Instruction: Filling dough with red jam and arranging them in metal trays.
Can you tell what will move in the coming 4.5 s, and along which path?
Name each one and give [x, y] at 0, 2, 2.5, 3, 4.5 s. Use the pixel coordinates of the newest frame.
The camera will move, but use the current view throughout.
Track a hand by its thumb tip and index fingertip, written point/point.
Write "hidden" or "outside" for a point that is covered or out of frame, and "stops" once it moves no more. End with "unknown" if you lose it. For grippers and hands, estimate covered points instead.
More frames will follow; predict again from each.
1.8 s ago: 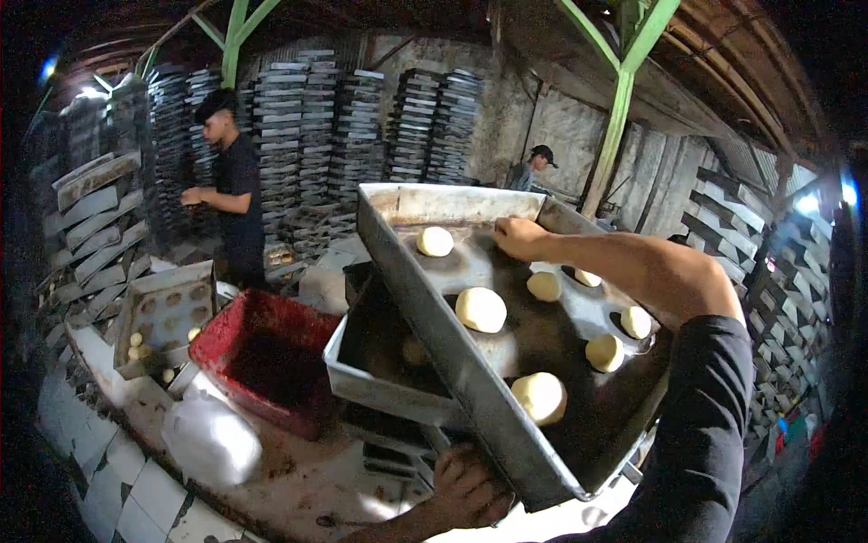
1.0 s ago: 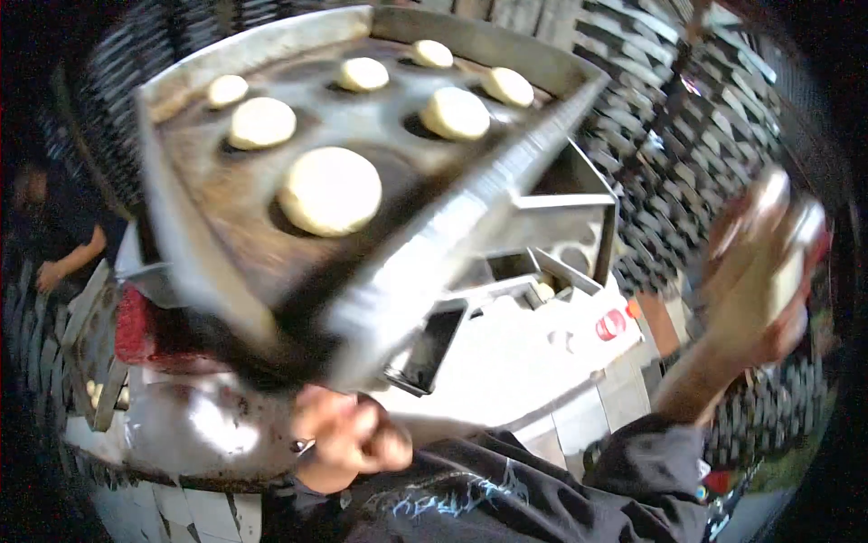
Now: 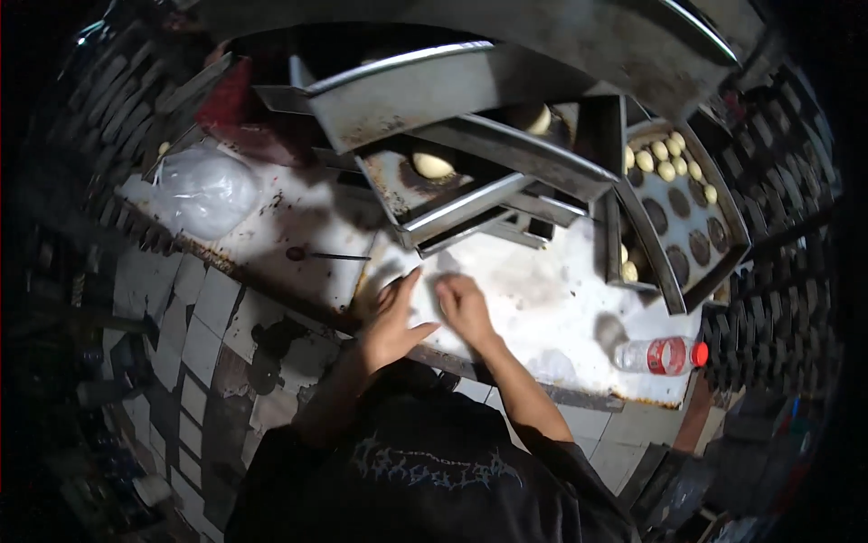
metal spoon: [325, 255] [325, 255] [325, 255] [325, 255] [272, 113]
pale dough ball: hidden hidden [733, 169] hidden [233, 192]
left hand: [431, 327]/[416, 276] [330, 338]/[336, 319] [476, 396]/[496, 374] [318, 417]/[318, 398] [218, 193]/[241, 185]
right hand: [447, 301]/[446, 293] [703, 199]/[703, 195] [730, 187]/[733, 167] [305, 427]/[301, 415] [286, 115]/[291, 118]

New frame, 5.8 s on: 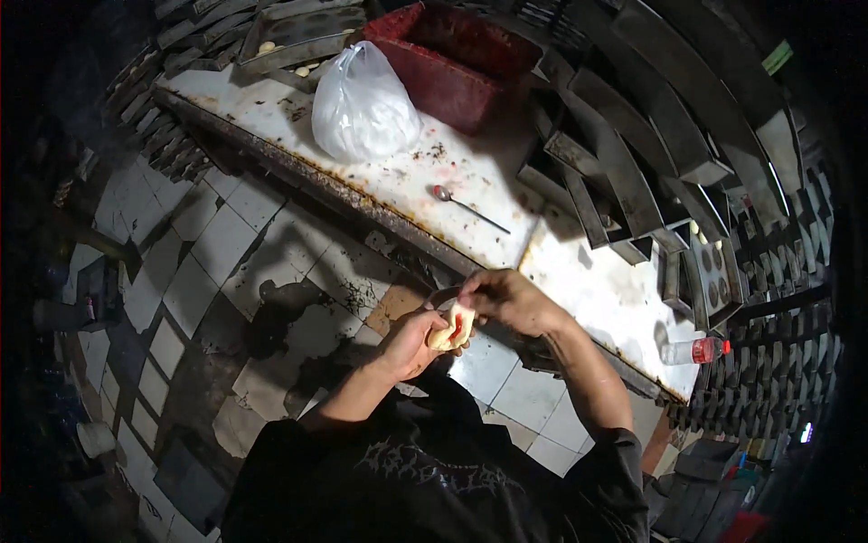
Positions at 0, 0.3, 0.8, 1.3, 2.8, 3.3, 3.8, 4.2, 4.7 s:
pale dough ball: [450, 327] [482, 323] [508, 337] [505, 314] hidden hidden hidden [747, 25] hidden
stacked metal trays with dough balls: [692, 115] [692, 115] [692, 115] [692, 115] [692, 115] [692, 115] [698, 108] [685, 96] [706, 114]
left hand: [443, 322]/[467, 318] [493, 331]/[503, 308] [531, 325]/[541, 329] [521, 277]/[535, 284] [602, 312]/[595, 285] [703, 216]/[708, 148] [759, 116]/[761, 108] [780, 135]/[765, 106] [776, 115]/[757, 82]
right hand: [466, 297]/[466, 299] [510, 361]/[516, 351] [554, 382]/[563, 371] [530, 330]/[541, 317] [596, 302]/[590, 302] [590, 321]/[590, 312] unknown

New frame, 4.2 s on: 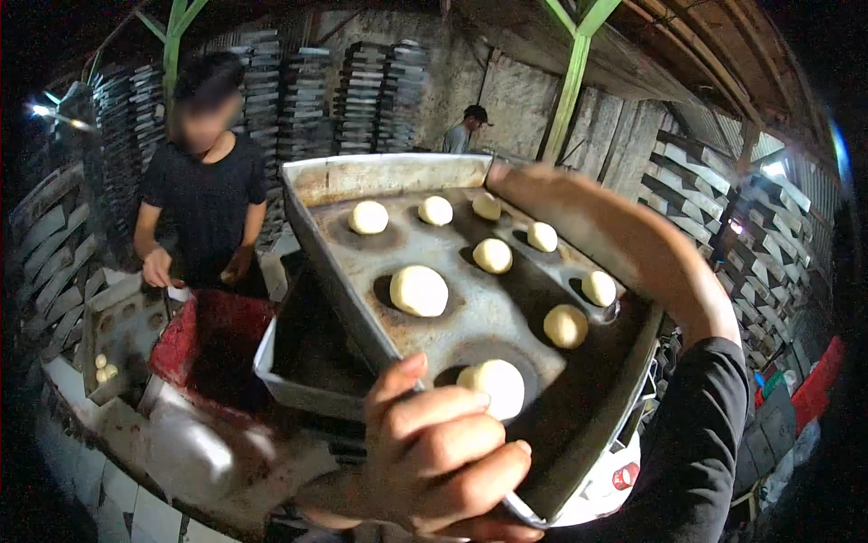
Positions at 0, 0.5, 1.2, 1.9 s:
stacked metal trays with dough balls: [468, 305] [525, 341] [494, 274] [484, 276]
left hand: [545, 522]/[527, 451] [558, 450]/[519, 373] [507, 436]/[476, 451] [517, 460]/[506, 457]
right hand: [530, 110]/[525, 121] [598, 512]/[609, 417] [547, 413]/[555, 414] [629, 346]/[626, 354]

